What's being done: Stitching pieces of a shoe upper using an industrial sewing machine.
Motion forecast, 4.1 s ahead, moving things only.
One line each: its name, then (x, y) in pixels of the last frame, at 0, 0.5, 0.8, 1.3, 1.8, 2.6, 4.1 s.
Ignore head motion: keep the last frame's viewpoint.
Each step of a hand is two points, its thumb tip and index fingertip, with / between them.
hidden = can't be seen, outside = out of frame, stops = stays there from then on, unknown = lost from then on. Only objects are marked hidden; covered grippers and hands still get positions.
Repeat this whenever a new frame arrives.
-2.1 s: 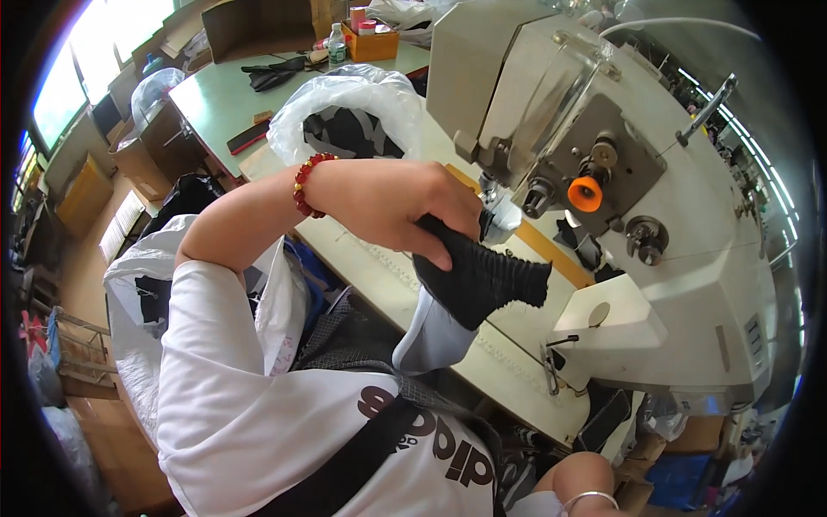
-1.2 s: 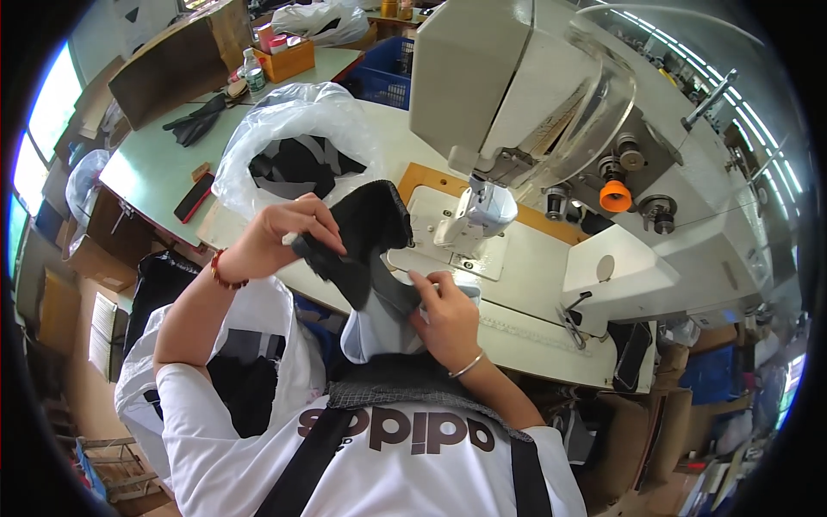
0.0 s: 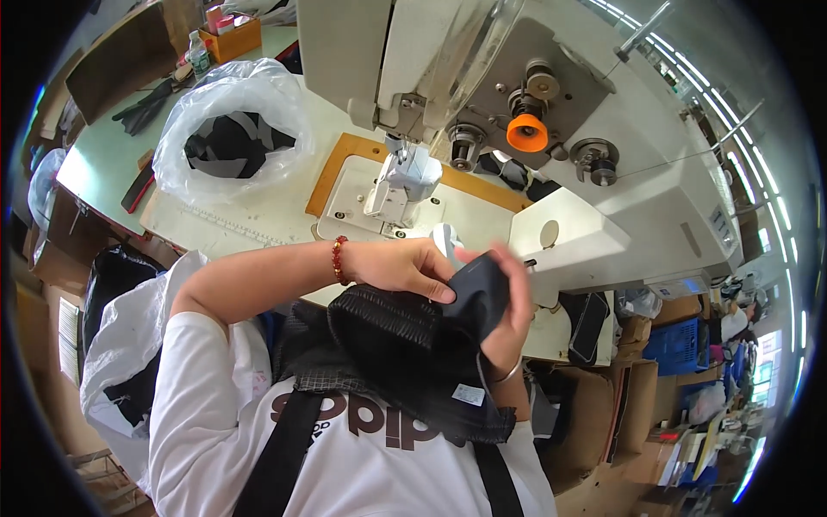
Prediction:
black and light grey shoe upper: (433, 333) (439, 384) (430, 315) (414, 262) (412, 262) (401, 248) (412, 225)
left hand: (450, 306)/(455, 311) (448, 366)/(441, 349) (435, 274)/(413, 265) (399, 217)/(411, 211) (396, 215)/(407, 199) (399, 202)/(388, 192) (215, 154)/(208, 148)
right hand: (478, 282)/(476, 246) (446, 256)/(445, 231) (492, 206)/(506, 193) (473, 202)/(471, 202) (445, 207)/(453, 202) (443, 206)/(425, 173) (585, 329)/(595, 328)

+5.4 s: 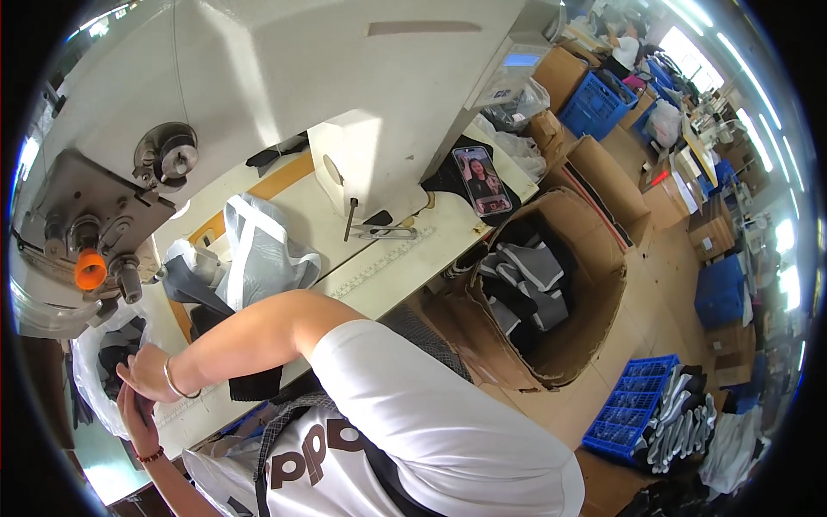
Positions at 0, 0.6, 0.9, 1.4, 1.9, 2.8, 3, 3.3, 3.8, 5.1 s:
black and light grey shoe upper: (246, 287) (246, 287) (246, 287) (246, 287) (246, 287) (274, 312) (273, 313) (275, 317) (281, 328) (291, 325)
black fabric lining piece: (134, 388) (154, 367) (151, 349) (199, 336) (205, 356) (218, 322) (218, 323) (217, 327) (226, 333) (231, 329)
left hand: (128, 387)/(127, 372) (166, 375)/(153, 354) (160, 356)/(159, 358) (140, 343)/(126, 327) (185, 325)/(175, 307) (194, 302)/(188, 287) (196, 306)/(189, 288) (201, 317)/(189, 295) (201, 316)/(191, 291) (199, 299)/(188, 280)
right hand: (147, 388)/(133, 370) (153, 360)/(143, 353) (159, 328)/(152, 327) (184, 321)/(215, 322) (209, 326)/(216, 314) (244, 243)/(204, 253) (240, 252)/(202, 258) (246, 262)/(207, 263) (249, 273)/(222, 268) (264, 280)/(236, 268)

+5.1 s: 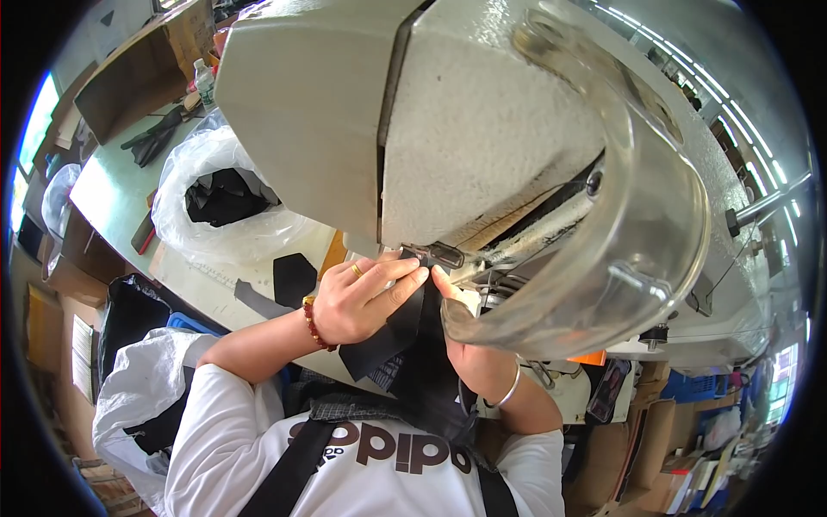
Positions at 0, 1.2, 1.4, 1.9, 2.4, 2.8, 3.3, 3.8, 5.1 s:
black and light grey shoe upper: (429, 364) (428, 367) (426, 370) (424, 367) (424, 362) (419, 344) (425, 359) (435, 362) (438, 344)
black fabric lining piece: (394, 326) (395, 327) (392, 329) (391, 321) (391, 315) (381, 318) (381, 319) (371, 356) (377, 337)
left hand: (404, 283)/(420, 268) (399, 286)/(422, 269) (393, 288)/(417, 273) (387, 284)/(417, 268) (388, 278)/(418, 261) (408, 301)/(415, 274) (381, 323)/(397, 309) (384, 335)/(397, 324) (392, 306)/(406, 290)
right hand: (450, 317)/(440, 285) (454, 300)/(439, 268) (453, 298)/(442, 265) (456, 299)/(440, 267) (460, 292)/(444, 264) (457, 298)/(454, 268) (471, 294)/(461, 276) (470, 300)/(462, 277) (479, 290)/(484, 273)

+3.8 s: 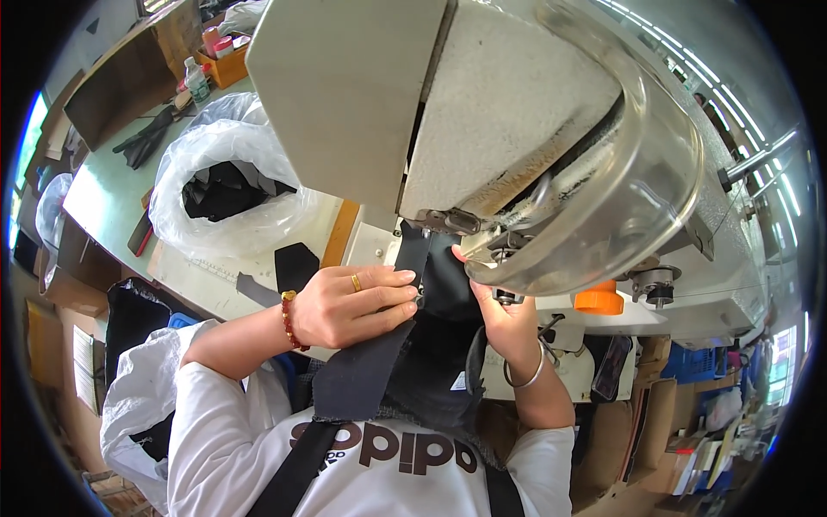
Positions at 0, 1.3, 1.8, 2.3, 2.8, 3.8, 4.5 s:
black and light grey shoe upper: (443, 343) (444, 326) (433, 326) (439, 322) (443, 315) (453, 298) (425, 306)
black fabric lining piece: (381, 339) (386, 320) (384, 279) (364, 312) (376, 322) (394, 308) (368, 230)
left hand: (393, 317)/(405, 305) (399, 287)/(413, 271) (402, 286)/(417, 269) (384, 283)/(403, 268) (386, 304)/(408, 282) (391, 289)/(421, 262) (372, 229)/(394, 245)
right hand: (474, 280)/(465, 257) (480, 272)/(485, 255) (474, 291)/(473, 279) (466, 273)/(471, 257) (475, 277)/(469, 268) (484, 252)/(481, 245) (420, 361)/(454, 329)

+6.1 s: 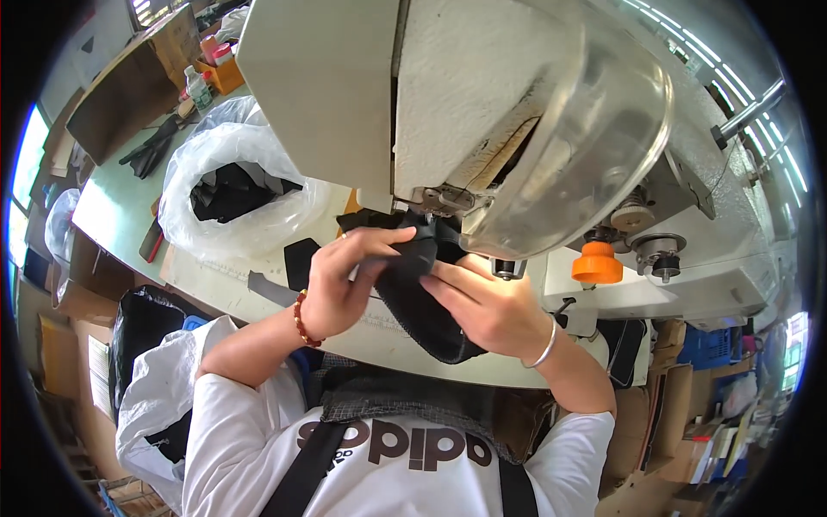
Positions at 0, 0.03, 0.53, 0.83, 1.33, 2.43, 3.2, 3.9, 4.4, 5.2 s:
black and light grey shoe upper: (433, 308) (431, 308) (441, 303) (452, 302) (455, 299) (452, 299) (423, 303) (453, 290) (464, 298) (462, 272)
black fabric lining piece: (403, 256) (395, 250) (389, 289) (404, 288) (404, 287) (399, 293) (386, 270) (401, 292) (405, 281) (385, 241)
left hand: (382, 263)/(397, 249) (376, 253)/(392, 244) (397, 280)/(415, 241) (390, 266)/(405, 242) (408, 272)/(409, 251) (408, 275)/(412, 255) (395, 255)/(400, 249) (401, 278)/(409, 263) (394, 266)/(410, 240) (414, 229)/(410, 213)
right hand: (450, 303)/(434, 283) (455, 301)/(441, 284) (473, 257)/(480, 242) (489, 248)/(500, 232) (483, 247)/(481, 239) (481, 266)/(462, 246) (464, 273)/(451, 246) (490, 262)/(465, 243) (497, 284)/(488, 253) (441, 308)/(445, 277)

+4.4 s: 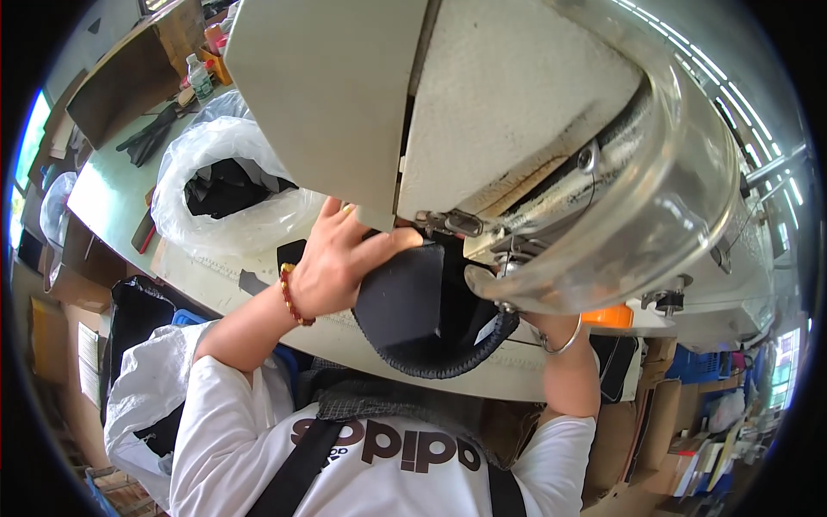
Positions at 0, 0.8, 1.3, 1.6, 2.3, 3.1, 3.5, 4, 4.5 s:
black and light grey shoe upper: (459, 310) (460, 285) (410, 294) (421, 307) (434, 301) (448, 303) (448, 297) (453, 290) (455, 277)
black fabric lining piece: (401, 291) (382, 250) (373, 256) (379, 282) (380, 295) (392, 301) (391, 303) (391, 296) (393, 286)
left hand: (390, 275)/(408, 250) (413, 239)/(409, 222) (405, 252)/(413, 231) (395, 271)/(414, 246) (390, 286)/(413, 265) (392, 283)/(415, 265) (393, 277)/(418, 261) (397, 269)/(420, 253) (401, 274)/(423, 244)
right hand: (493, 297)/(485, 265) (436, 321)/(442, 290) (462, 326)/(466, 321) (471, 324)/(462, 305) (478, 332)/(469, 311) (498, 335)/(495, 321) (499, 333)/(481, 306) (504, 327)/(487, 291) (418, 344)/(434, 296)

